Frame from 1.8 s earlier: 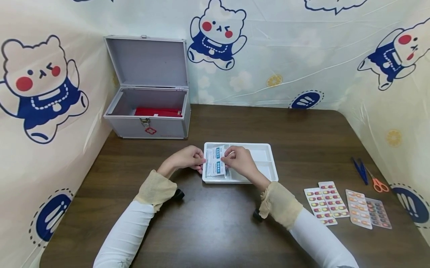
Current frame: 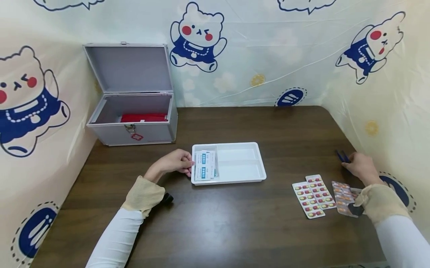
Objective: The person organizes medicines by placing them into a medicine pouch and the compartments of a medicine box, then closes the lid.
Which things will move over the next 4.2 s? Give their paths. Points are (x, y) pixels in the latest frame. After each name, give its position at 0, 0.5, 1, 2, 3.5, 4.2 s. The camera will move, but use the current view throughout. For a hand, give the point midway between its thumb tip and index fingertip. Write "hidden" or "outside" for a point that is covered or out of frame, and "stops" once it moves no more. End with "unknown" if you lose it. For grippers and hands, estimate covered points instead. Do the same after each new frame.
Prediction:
blue plastic tweezers: (343, 158) (341, 159) (322, 154) (270, 152) (230, 157) (234, 158)
right hand: (341, 163) (341, 164) (321, 159) (268, 154) (230, 156) (247, 148)

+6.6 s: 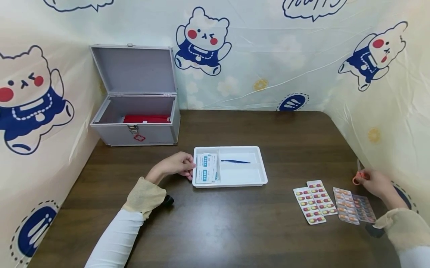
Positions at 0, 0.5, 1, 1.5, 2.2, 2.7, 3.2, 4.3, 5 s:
orange-handled scissors: (359, 174) (346, 165) (324, 162) (307, 161) (287, 160) (272, 157) (257, 154) (236, 157) (236, 157)
right hand: (354, 180) (339, 168) (321, 166) (304, 165) (284, 164) (269, 160) (255, 156) (247, 150) (295, 189)

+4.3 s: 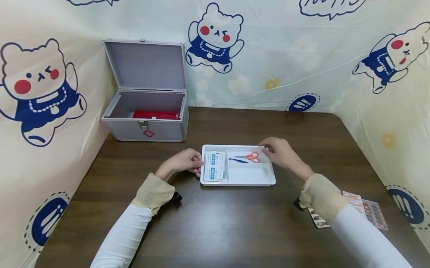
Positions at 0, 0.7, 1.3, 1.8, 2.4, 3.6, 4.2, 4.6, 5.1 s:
red and yellow capsule blister pack: (318, 214) (318, 214) (315, 203) (311, 194) (300, 187) (266, 173) (253, 170) (247, 171) (245, 175)
right hand: (256, 150) (304, 191) (303, 196) (299, 184) (293, 181) (258, 167) (244, 165) (240, 166) (238, 171)

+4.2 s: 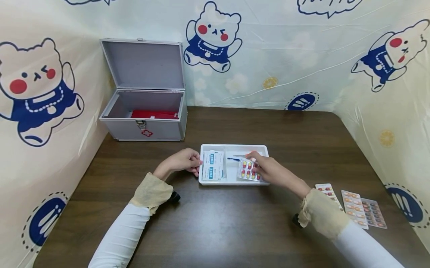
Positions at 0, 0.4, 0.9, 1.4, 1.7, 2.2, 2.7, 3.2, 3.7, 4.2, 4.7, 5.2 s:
red and yellow capsule blister pack: (251, 170) (246, 170) (243, 174) stops
red and yellow capsule blister pack: (328, 195) (328, 195) (328, 195) (328, 195) (328, 195) (328, 195) (330, 199) (326, 197) (324, 193) (313, 188) (302, 183) (291, 178)
right hand: (243, 164) (238, 165) (237, 170) (239, 170) (256, 167) (316, 185) (325, 199) (320, 196) (317, 188) (306, 181) (294, 176) (283, 173)

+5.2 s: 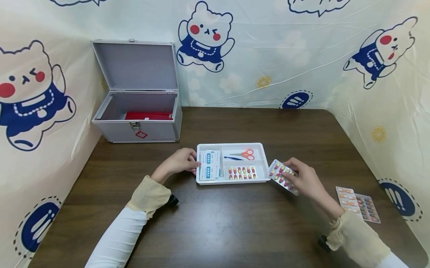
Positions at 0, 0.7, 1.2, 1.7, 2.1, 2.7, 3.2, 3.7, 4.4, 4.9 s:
red and yellow capsule blister pack: (285, 176) (270, 171) (258, 167) (248, 166) (242, 171) stops
right hand: (277, 171) (260, 164) (250, 162) (239, 162) (233, 167) (247, 163) (284, 172) (328, 185) (342, 196) (334, 196)

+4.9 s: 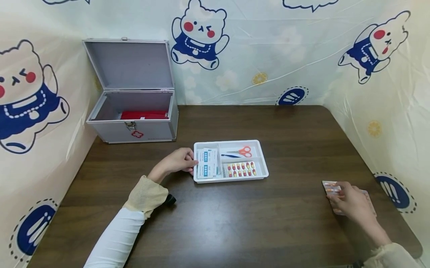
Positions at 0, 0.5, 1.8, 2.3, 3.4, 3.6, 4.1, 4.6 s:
orange pill blister pack: (334, 195) (330, 195) (288, 176) (266, 170) (241, 169) stops
right hand: (330, 191) (327, 188) (282, 169) (257, 164) (232, 164) (231, 166) (246, 160) (285, 167)

